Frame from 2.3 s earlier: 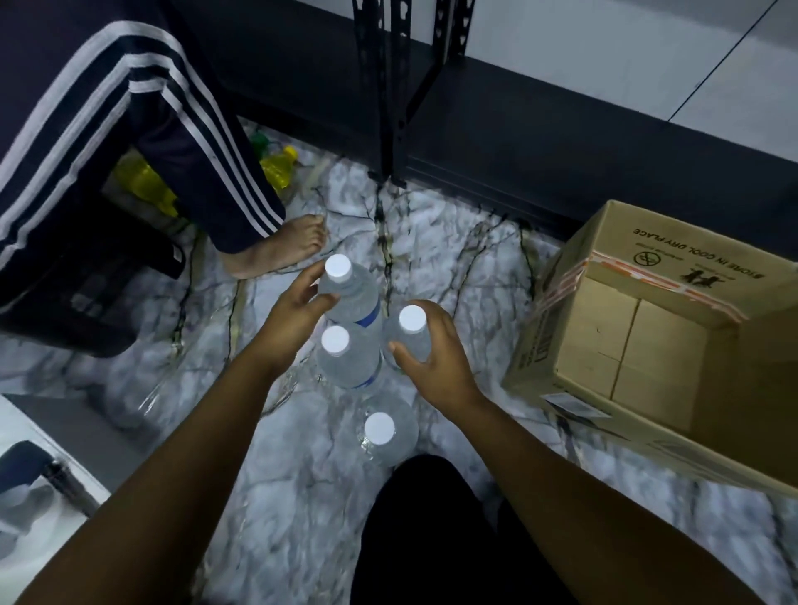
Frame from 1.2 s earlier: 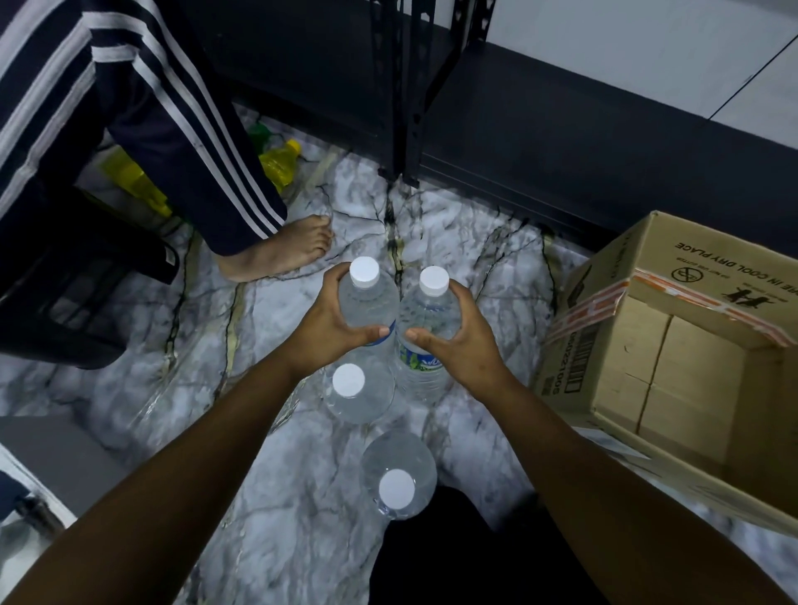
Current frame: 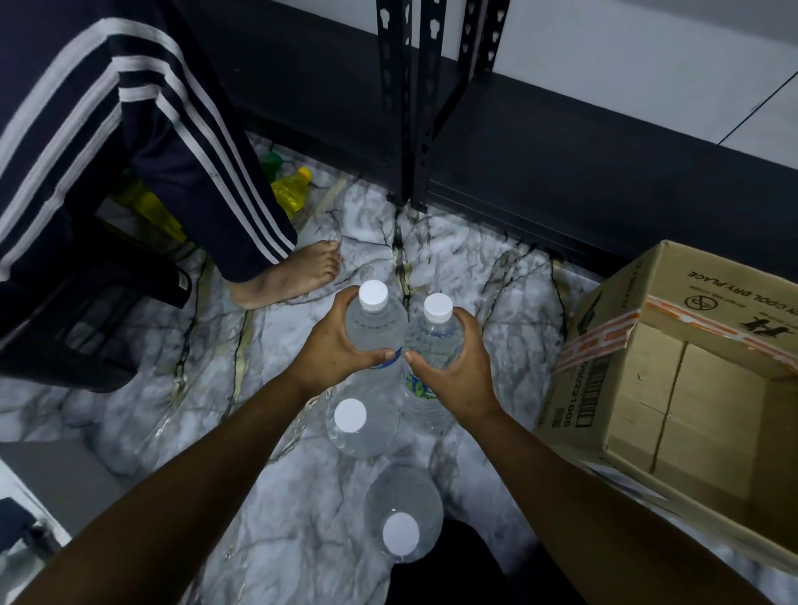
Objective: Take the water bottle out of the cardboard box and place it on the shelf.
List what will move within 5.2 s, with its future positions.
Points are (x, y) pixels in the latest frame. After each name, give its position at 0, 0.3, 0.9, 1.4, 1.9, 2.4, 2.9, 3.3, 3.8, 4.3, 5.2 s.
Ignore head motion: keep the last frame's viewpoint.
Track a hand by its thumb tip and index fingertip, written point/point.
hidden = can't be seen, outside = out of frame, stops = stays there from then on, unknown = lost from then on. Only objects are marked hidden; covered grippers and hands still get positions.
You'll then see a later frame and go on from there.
clear water bottle with blue label: (375, 333) (392, 323) (405, 317) (465, 277) (589, 213) outside hidden hidden hidden hidden hidden
clear water bottle with blue label: (433, 362) (444, 357) (463, 352) (544, 301) (789, 197) hidden hidden hidden hidden hidden hidden
left hand: (392, 353)/(367, 289) (413, 344)/(391, 274) (423, 328)/(412, 267) (493, 284)/(477, 195) (625, 206)/(612, 74) outside unknown
right hand: (408, 354)/(441, 311) (415, 348)/(458, 300) (442, 334)/(476, 292) (517, 274)/(570, 219) (721, 168)/outside unknown

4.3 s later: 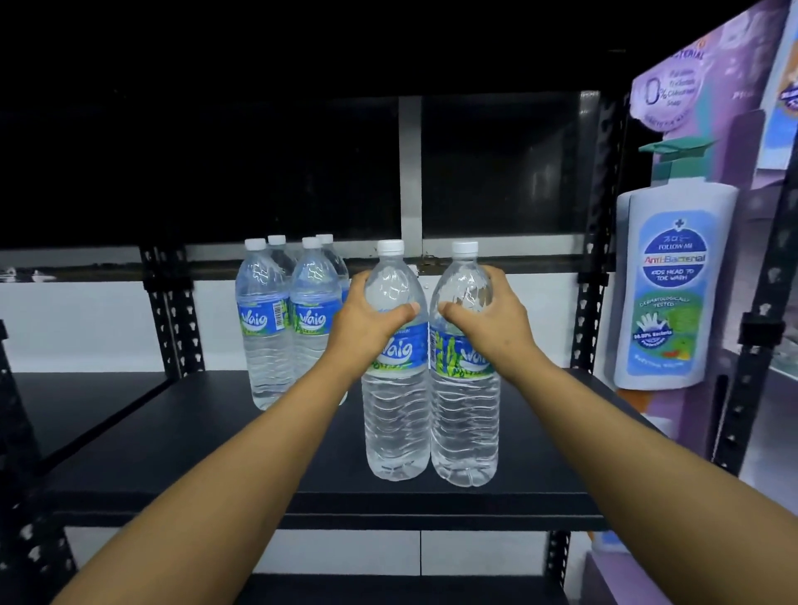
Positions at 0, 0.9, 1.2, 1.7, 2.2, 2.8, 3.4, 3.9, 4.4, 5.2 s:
clear water bottle with blue label: (395, 363) (396, 358) (398, 351) (397, 333) (394, 319) (395, 309) stops
clear water bottle with blue label: (465, 367) (464, 362) (465, 355) (456, 336) (446, 322) (443, 311) stops
left hand: (423, 304)/(381, 274) (417, 441)/(384, 394) (425, 434)/(374, 388) (424, 408)/(372, 370) (421, 380)/(374, 353) (420, 366)/(373, 345) (419, 363)/(375, 339) (419, 362)/(376, 339) (420, 360)/(378, 338) (410, 351)/(373, 329)
right hand: (444, 303)/(466, 269) (436, 437)/(478, 386) (448, 426)/(476, 388) (441, 403)/(466, 370) (434, 380)/(456, 361) (433, 364)/(450, 350) (433, 360)/(448, 346) (431, 357)/(448, 345) (429, 359)/(445, 342) (431, 353)/(452, 326)

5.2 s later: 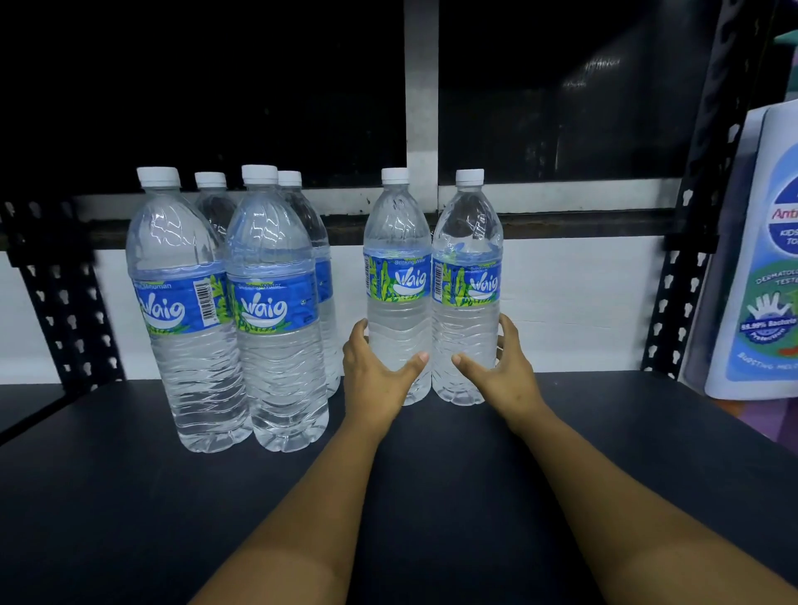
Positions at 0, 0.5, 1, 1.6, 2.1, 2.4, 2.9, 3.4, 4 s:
left hand: (423, 354)/(366, 319) (423, 353)/(367, 319) (421, 354)/(375, 320) (417, 356)/(371, 321) (422, 360)/(370, 324) (422, 362)/(370, 321) (418, 361)/(374, 321) (411, 389)/(372, 338) (428, 423)/(402, 383)
right hand: (456, 356)/(486, 314) (454, 357)/(483, 311) (454, 358)/(486, 309) (452, 361)/(484, 311) (450, 363)/(486, 311) (452, 362)/(489, 310) (456, 359)/(486, 322) (462, 378)/(483, 342) (486, 427)/(508, 387)

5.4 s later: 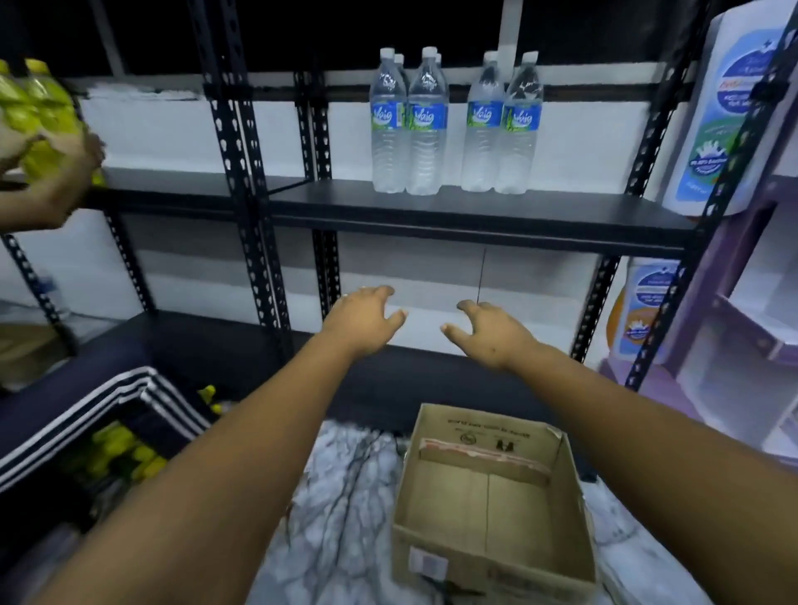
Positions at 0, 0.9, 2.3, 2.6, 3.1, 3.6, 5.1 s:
clear water bottle with blue label: hidden (220, 553) (233, 545) (235, 535) (250, 514) (288, 450) (441, 214)
clear water bottle with blue label: hidden outside (254, 604) (264, 572) (285, 538) (323, 458) (495, 200)
left hand: (403, 309)/(388, 286) (209, 574)/(189, 544) (249, 565)/(223, 518) (256, 551)/(227, 505) (269, 511)/(242, 488) (303, 457)/(280, 423) (462, 200)/(449, 159)
right hand: (443, 324)/(461, 302) outside/(267, 549) outside/(268, 567) (240, 594)/(272, 544) (272, 552)/(287, 509) (307, 464)/(324, 425) (490, 189)/(517, 151)

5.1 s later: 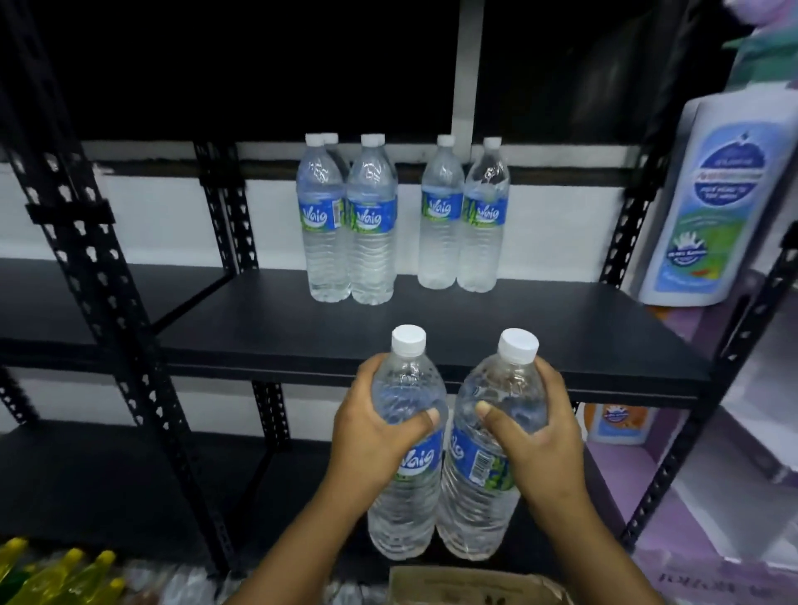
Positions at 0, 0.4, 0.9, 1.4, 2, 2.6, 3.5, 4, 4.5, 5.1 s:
clear water bottle with blue label: (407, 445) (447, 344) (451, 254) (449, 254) (445, 237) (444, 232) stops
clear water bottle with blue label: (490, 449) (528, 348) (527, 257) (508, 256) (493, 238) (490, 233) stops
left hand: (436, 421)/(411, 361) (486, 299)/(446, 246) (483, 198)/(450, 153) (479, 198)/(439, 171) (472, 185)/(425, 168) (470, 181)/(424, 169) (469, 181)/(425, 168) (458, 242)/(415, 210) (462, 264)/(419, 246) (456, 266)/(421, 243)
right hand: (475, 406)/(512, 360) (517, 293)/(549, 247) (523, 189)/(547, 153) (502, 191)/(521, 169) (484, 183)/(504, 169) (480, 179)/(505, 168) (476, 179)/(505, 167) (469, 244)/(500, 219) (465, 269)/(498, 240) (469, 271)/(504, 242)

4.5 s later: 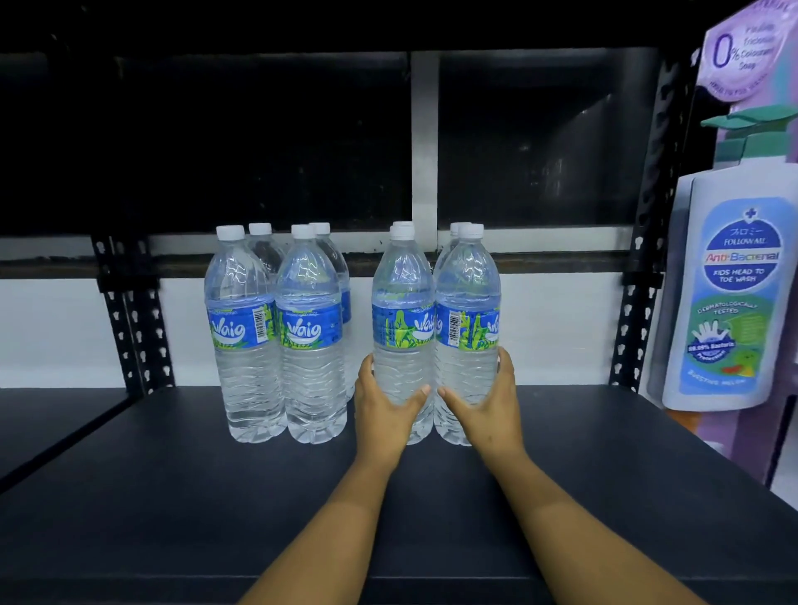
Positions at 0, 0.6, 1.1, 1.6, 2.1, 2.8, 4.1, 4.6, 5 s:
left hand: (434, 384)/(377, 356) (426, 387)/(378, 354) (425, 393)/(369, 354) (426, 393)/(370, 353) (428, 398)/(372, 354) (424, 401)/(376, 358) (428, 408)/(376, 356) (427, 408)/(376, 357) (419, 411)/(375, 367)
right hand: (439, 390)/(480, 346) (445, 390)/(488, 348) (447, 388)/(499, 348) (449, 388)/(497, 344) (452, 388)/(495, 345) (454, 388)/(494, 345) (459, 393)/(487, 353) (458, 395)/(485, 352) (462, 404)/(478, 364)

